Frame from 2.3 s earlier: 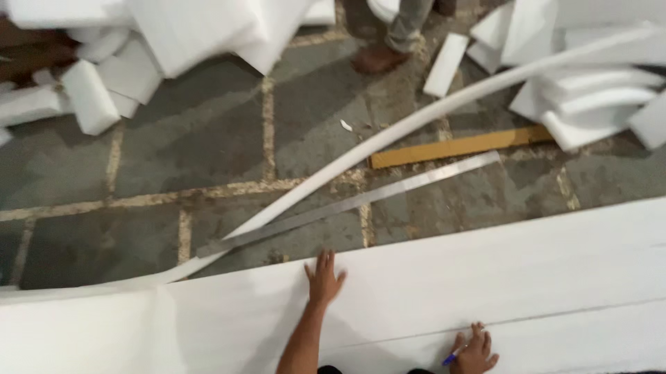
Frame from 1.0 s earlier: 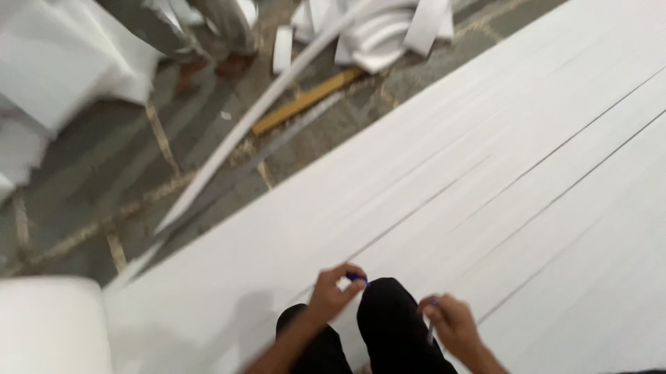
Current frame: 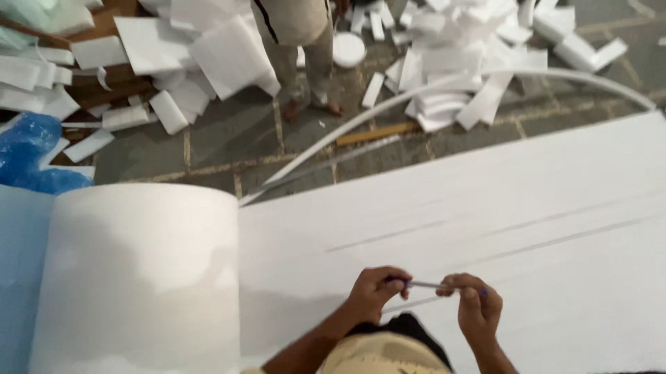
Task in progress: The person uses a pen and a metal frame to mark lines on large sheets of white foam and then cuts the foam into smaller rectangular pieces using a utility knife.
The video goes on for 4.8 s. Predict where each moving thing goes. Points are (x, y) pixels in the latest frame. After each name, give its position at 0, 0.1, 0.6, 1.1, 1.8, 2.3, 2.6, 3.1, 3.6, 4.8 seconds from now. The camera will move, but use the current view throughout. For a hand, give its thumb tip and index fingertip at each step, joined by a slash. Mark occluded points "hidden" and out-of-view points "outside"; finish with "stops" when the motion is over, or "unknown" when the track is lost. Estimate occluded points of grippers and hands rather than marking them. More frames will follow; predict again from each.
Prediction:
blue ballpoint pen: (435, 286) (442, 292) (510, 317) outside outside outside outside outside outside hidden
left hand: (400, 281)/(407, 277) (414, 286)/(419, 283) (525, 326)/(536, 317) outside outside outside outside outside outside outside
right hand: (468, 287)/(452, 281) (470, 298)/(456, 293) (518, 324)/(501, 324) (665, 322)/outside outside outside outside outside outside outside

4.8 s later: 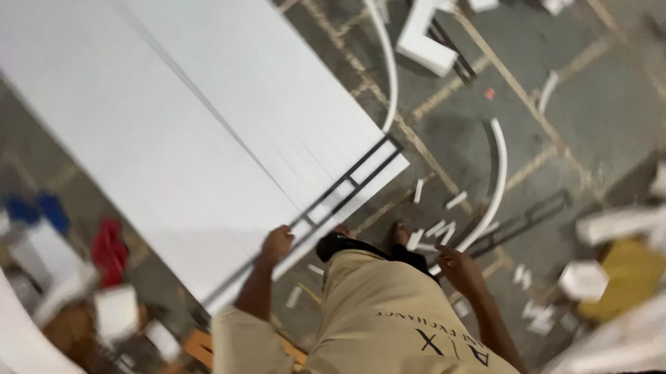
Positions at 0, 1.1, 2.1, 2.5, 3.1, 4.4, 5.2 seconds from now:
long black ladder-shaped metal frame: (309, 221) (309, 221) (309, 221) (309, 221) (309, 221) (288, 201) (286, 199)
red-orange utility knife: (340, 258) (340, 258) (340, 258) (330, 255) (326, 179) (377, 123) (355, 137)
left hand: (297, 231)/(293, 224) (312, 219)/(298, 222) (310, 255)/(300, 263) (337, 251)/(330, 258) (319, 195)/(315, 190) (275, 220)/(268, 236) (281, 217)/(273, 231)
right hand: (438, 258)/(436, 246) (369, 169)/(370, 162) (349, 129)/(352, 113) (344, 172)/(335, 169) (338, 175)/(335, 173) (383, 129)/(386, 123) (363, 142)/(362, 135)

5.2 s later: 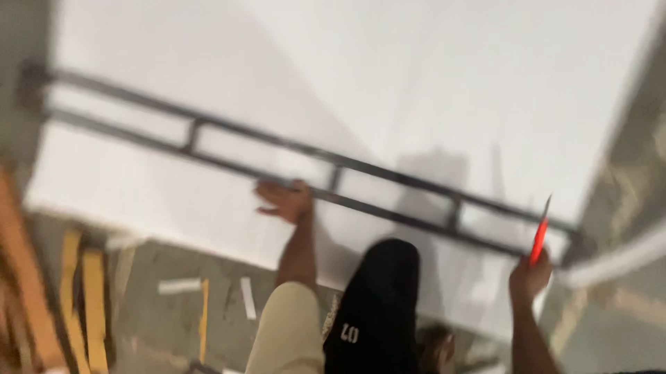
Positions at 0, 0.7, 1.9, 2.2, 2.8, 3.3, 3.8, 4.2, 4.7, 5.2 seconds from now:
long black ladder-shaped metal frame: (335, 179) (332, 182) (335, 187) (338, 185) (342, 183) (341, 187) (342, 187) (340, 183) (313, 177) (246, 148)
red-orange utility knife: (539, 239) (457, 223) (457, 230) (460, 232) (577, 215) (471, 197) (471, 190) (460, 168) (235, 114) (77, 73)
left hand: (295, 181)/(264, 182) (306, 184)/(269, 186) (289, 189)/(249, 192) (292, 189)/(251, 188) (287, 184)/(251, 188) (288, 186)/(252, 190) (294, 189)/(256, 193) (263, 181)/(232, 191) (203, 160)/(165, 161) (210, 165)/(178, 166)
right hand: (525, 251)/(539, 241) (447, 244)/(465, 227) (447, 248)/(462, 239) (456, 250)/(468, 243) (562, 223)/(566, 225) (461, 215)/(473, 202) (458, 211)/(474, 201) (458, 186)/(463, 173) (257, 129)/(260, 124) (137, 99)/(109, 79)

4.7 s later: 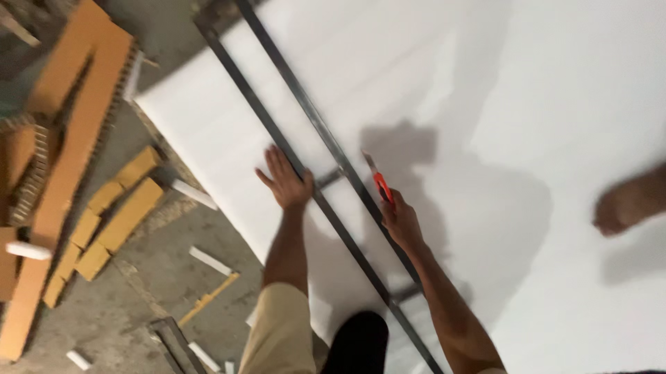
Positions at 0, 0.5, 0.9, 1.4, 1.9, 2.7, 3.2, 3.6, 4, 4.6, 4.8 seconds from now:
long black ladder-shaped metal frame: (406, 294) (400, 279) (397, 275) (392, 278) (409, 282) (383, 262) (396, 274) (459, 244) (508, 204) (492, 207) (491, 209)
red-orange utility knife: (382, 186) (287, 55) (269, 33) (269, 36) (398, 243) outside outside outside outside outside outside
left hand: (307, 170)/(275, 147) (310, 178)/(281, 155) (312, 180)/(285, 160) (310, 176)/(281, 160) (301, 164)/(272, 146) (366, 259)/(335, 237) (372, 255)/(345, 246) (420, 224)/(401, 207) (483, 199)/(464, 180) (476, 201)/(447, 182) (474, 204)/(441, 183)
right hand: (383, 202)/(384, 192) (304, 90)/(295, 55) (287, 69)/(272, 32) (285, 67)/(275, 37) (409, 272)/(405, 242) outside outside outside outside outside outside

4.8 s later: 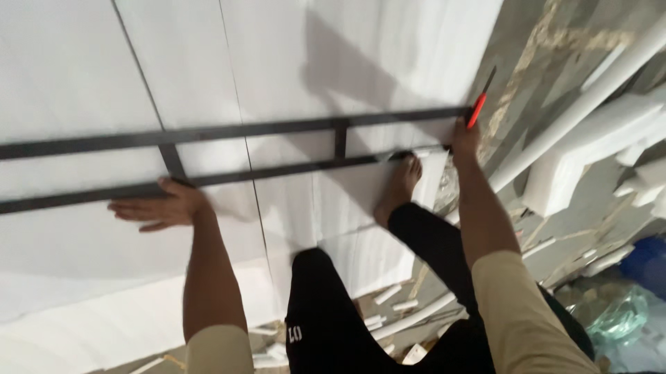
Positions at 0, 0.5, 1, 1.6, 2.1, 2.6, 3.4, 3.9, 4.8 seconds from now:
long black ladder-shaped metal frame: (172, 160) (193, 159) (201, 141) (191, 142) (79, 285) (16, 305) (193, 157) (133, 183) (90, 196)
red-orange utility knife: (477, 110) (479, 118) (480, 122) (485, 106) (345, 43) (299, 30) (320, 39) outside outside
left hand: (157, 176)/(112, 203) (169, 177)/(131, 200) (182, 168)/(132, 188) (182, 170)/(142, 192) (82, 305)/(70, 342) (7, 328)/(2, 372) outside outside outside
right hand: (459, 114)/(460, 111) (453, 91)/(456, 89) (444, 78)/(448, 73) (466, 104)/(468, 93) (328, 53)/(330, 55) (284, 43)/(285, 43) (304, 49)/(313, 34) outside outside

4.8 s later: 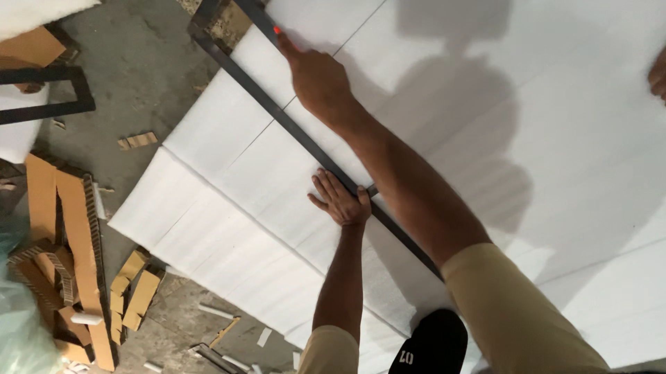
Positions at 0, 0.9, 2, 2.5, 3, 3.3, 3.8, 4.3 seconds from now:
long black ladder-shaped metal frame: (453, 275) (435, 261) (454, 254) (589, 196) (592, 185) (583, 186) (568, 194) (570, 189)
red-orange utility knife: (279, 33) (527, 322) outside outside outside outside outside outside
left hand: (357, 185)/(327, 172) (312, 162)/(286, 154) (426, 235)/(395, 228) (548, 187)/(522, 168) (545, 178)/(525, 167) (553, 181)/(527, 171) (559, 192)/(515, 177) (510, 145)/(477, 135)
right hand: (299, 65)/(278, 27) (540, 350)/(532, 324) (580, 373)/(594, 370) outside outside outside outside outside

